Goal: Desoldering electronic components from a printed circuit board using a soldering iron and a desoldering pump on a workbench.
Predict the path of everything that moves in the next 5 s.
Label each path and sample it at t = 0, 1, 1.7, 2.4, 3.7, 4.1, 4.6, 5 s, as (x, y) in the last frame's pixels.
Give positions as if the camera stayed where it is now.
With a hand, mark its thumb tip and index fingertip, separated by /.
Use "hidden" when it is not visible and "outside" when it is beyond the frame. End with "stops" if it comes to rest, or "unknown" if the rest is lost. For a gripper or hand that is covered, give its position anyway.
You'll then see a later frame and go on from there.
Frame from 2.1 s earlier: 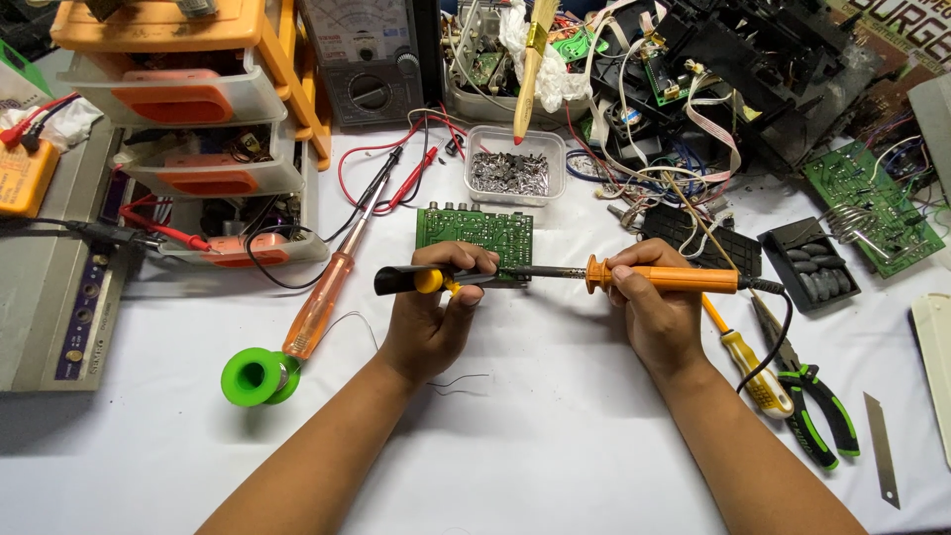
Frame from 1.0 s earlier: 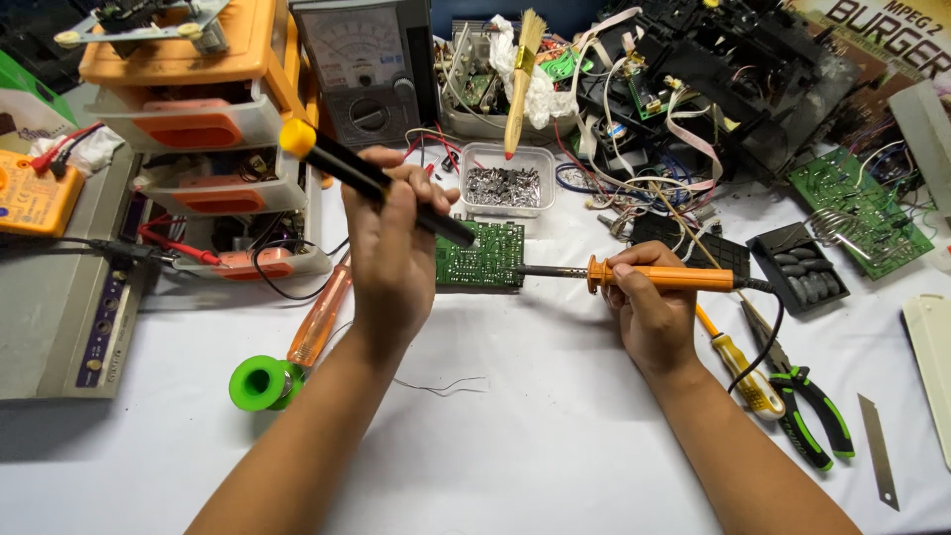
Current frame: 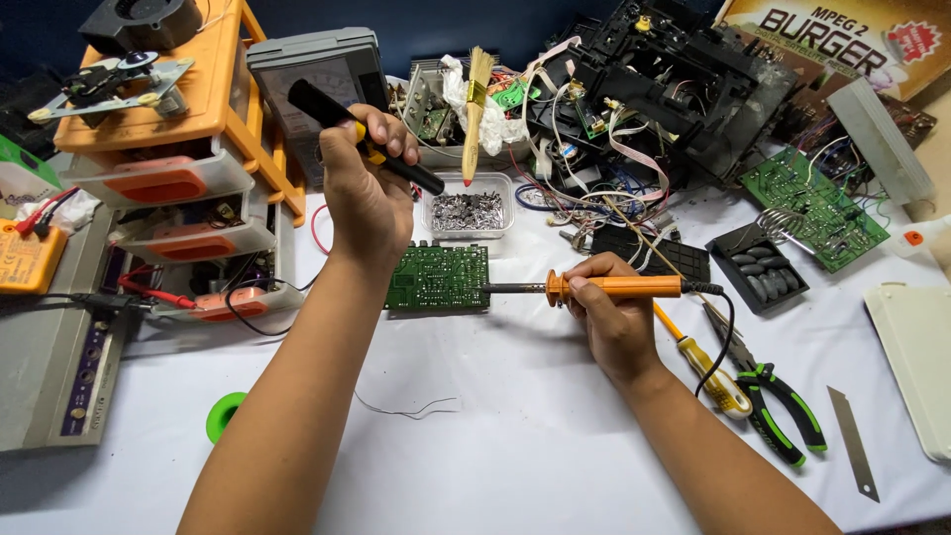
black and yellow desoldering pump: (371, 143) (330, 286) (351, 289) stops
left hand: (346, 116)/(376, 135) (328, 294)/(341, 260) (356, 298)/(367, 274) (363, 297)/(372, 275) stops

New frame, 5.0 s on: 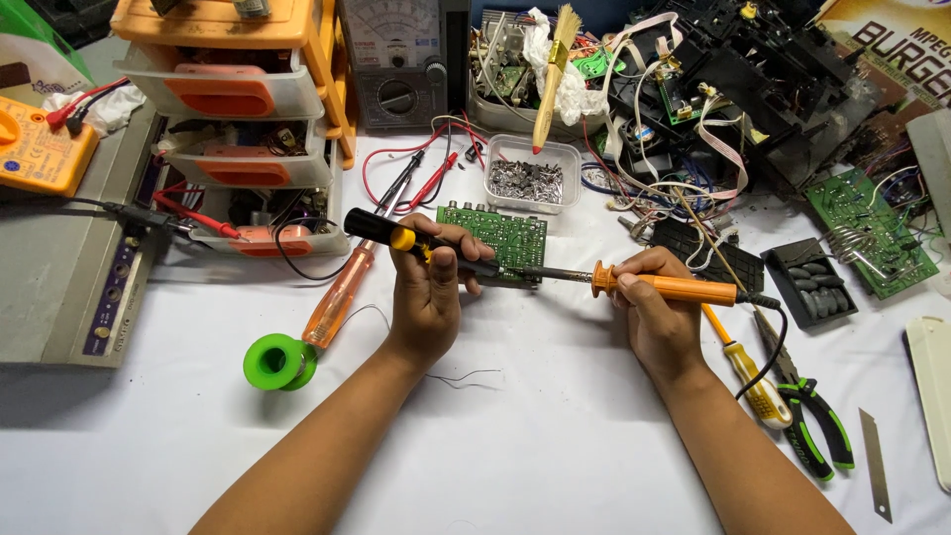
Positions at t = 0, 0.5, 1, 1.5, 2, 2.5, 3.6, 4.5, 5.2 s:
black and yellow desoldering pump: (423, 245) (424, 247) (420, 254) (419, 260) (417, 263) (414, 263) (245, 259) (229, 263) (239, 265)
left hand: (437, 253)/(443, 234) (437, 255)/(443, 236) (434, 259)/(439, 232) (427, 267)/(432, 229) (427, 274)/(434, 235) (426, 271)/(433, 243) (228, 260)/(263, 228) (148, 276)/(271, 265) (177, 253)/(267, 279)
right hand: (623, 278)/(621, 275) (626, 278)/(622, 275) (638, 273)/(631, 272) (644, 273)/(637, 270) stops

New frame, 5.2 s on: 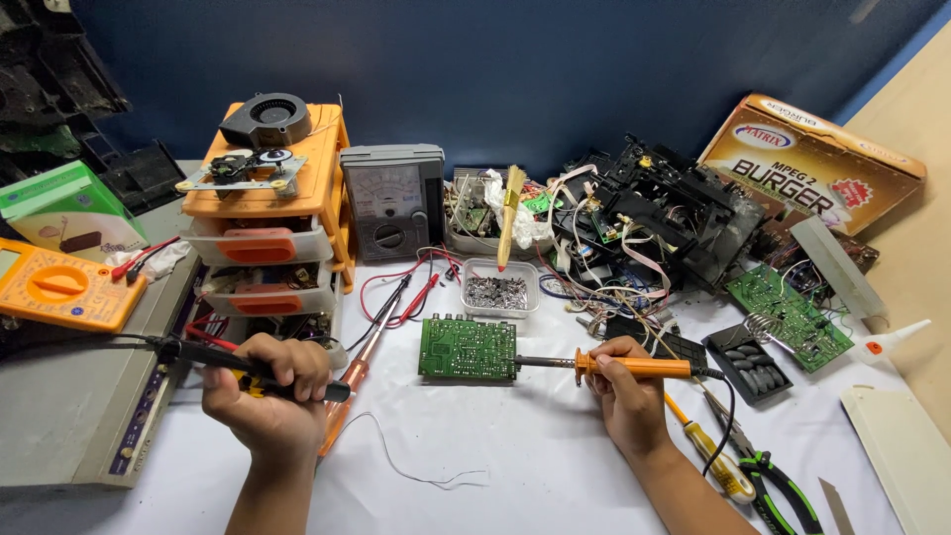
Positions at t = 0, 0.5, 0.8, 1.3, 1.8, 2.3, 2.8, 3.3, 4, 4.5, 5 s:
left hand: (222, 364)/(283, 383) (226, 369)/(282, 387) (234, 374)/(282, 392) (248, 380)/(286, 398) (248, 375)/(288, 395) (256, 377)/(290, 396) (249, 383)/(292, 398) (214, 368)/(283, 390) (211, 377)/(284, 386) (219, 374)/(290, 386) (221, 376)/(290, 388)

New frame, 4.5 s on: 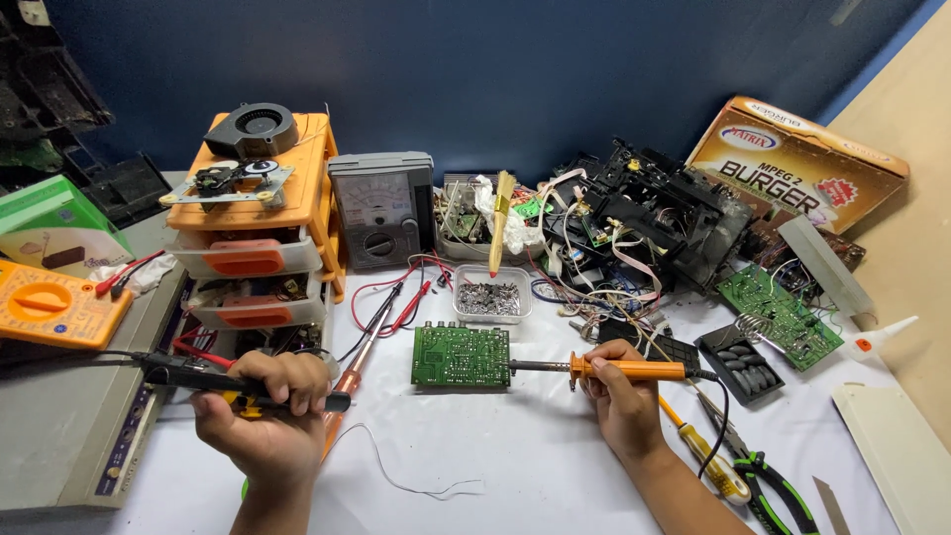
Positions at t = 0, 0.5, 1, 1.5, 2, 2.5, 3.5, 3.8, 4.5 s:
black and yellow desoldering pump: (259, 389) (258, 390) (258, 391) (259, 391) (259, 393) (286, 360) (417, 362) stops
left hand: (205, 393)/(280, 402) (208, 395)/(280, 403) (206, 396)/(279, 404) (210, 394)/(282, 403) (211, 395)/(282, 403) (303, 359)/(298, 348) (436, 369)/(436, 350) stops

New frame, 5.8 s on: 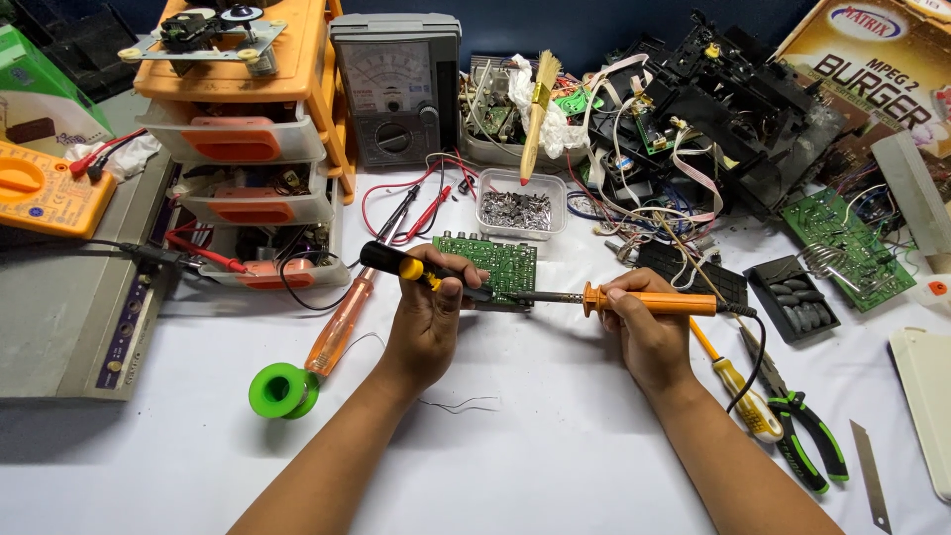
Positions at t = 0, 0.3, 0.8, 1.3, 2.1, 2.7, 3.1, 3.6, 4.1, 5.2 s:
orange soldering iron: (621, 300) (620, 302) (620, 302) (618, 303) (673, 283) (720, 274) (731, 273) (734, 274) (732, 277) (692, 283)
black and yellow desoldering pump: (425, 273) (425, 273) (425, 272) (424, 271) (417, 218) (441, 234) (424, 243) (382, 316) (383, 363) (444, 255)
small green circuit board: (484, 272) (484, 272) (484, 272) (484, 272) (484, 272) (494, 263) (487, 251) (461, 247) (448, 265) (498, 295)
left hand: (448, 281)/(450, 265) (448, 280)/(448, 264) (447, 280)/(449, 265) (445, 280)/(447, 264) (446, 256)/(425, 237) (476, 293)/(454, 237) (458, 261)/(464, 247) (394, 241)/(464, 266) (359, 259)/(478, 271) (472, 286)/(457, 250)
right hand: (614, 291)/(606, 291) (613, 291)/(607, 293) (612, 294)/(607, 295) (612, 293)/(605, 294) (675, 273)/(665, 272) (728, 265)/(723, 260) (746, 260)/(739, 257) (747, 260)/(741, 257) (744, 259)/(734, 258) (700, 271)/(691, 267)

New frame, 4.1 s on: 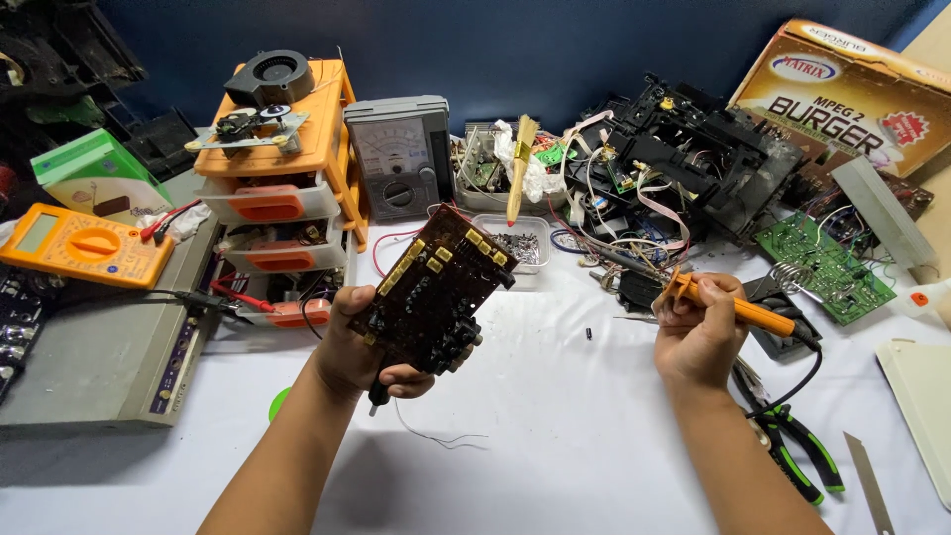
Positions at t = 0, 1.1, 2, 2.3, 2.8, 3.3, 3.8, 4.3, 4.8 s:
orange soldering iron: (698, 294) (663, 302) (663, 300) (662, 301) (661, 305) (648, 310) (644, 311) (647, 310) (626, 326)
black and yellow desoldering pump: (383, 379) (439, 288) (478, 446) (535, 479) stops
small green circuit board: (434, 291) (486, 320) (485, 321) (485, 321) (485, 321) (485, 321) (485, 321) (482, 312) (478, 310)
thin solder wire: (423, 435) (423, 435) (423, 435) (423, 435) (423, 435) (450, 426) (487, 352) (469, 326) (469, 320)
left hand: (362, 290)/(460, 296) (462, 312)/(450, 283) (478, 437)/(487, 444) (544, 530)/(544, 519) (490, 475)/(523, 467) (446, 420)/(431, 424) (481, 365)/(488, 357) (469, 344)/(466, 316) (461, 328)/(461, 327)
right hand: (705, 277)/(699, 278) (668, 291)/(662, 288) (669, 294)/(668, 294) (669, 295)/(665, 295) (667, 299)/(663, 297) (653, 303)/(650, 301) (650, 302)/(643, 299) (651, 303)/(644, 298) (622, 317)/(617, 313)

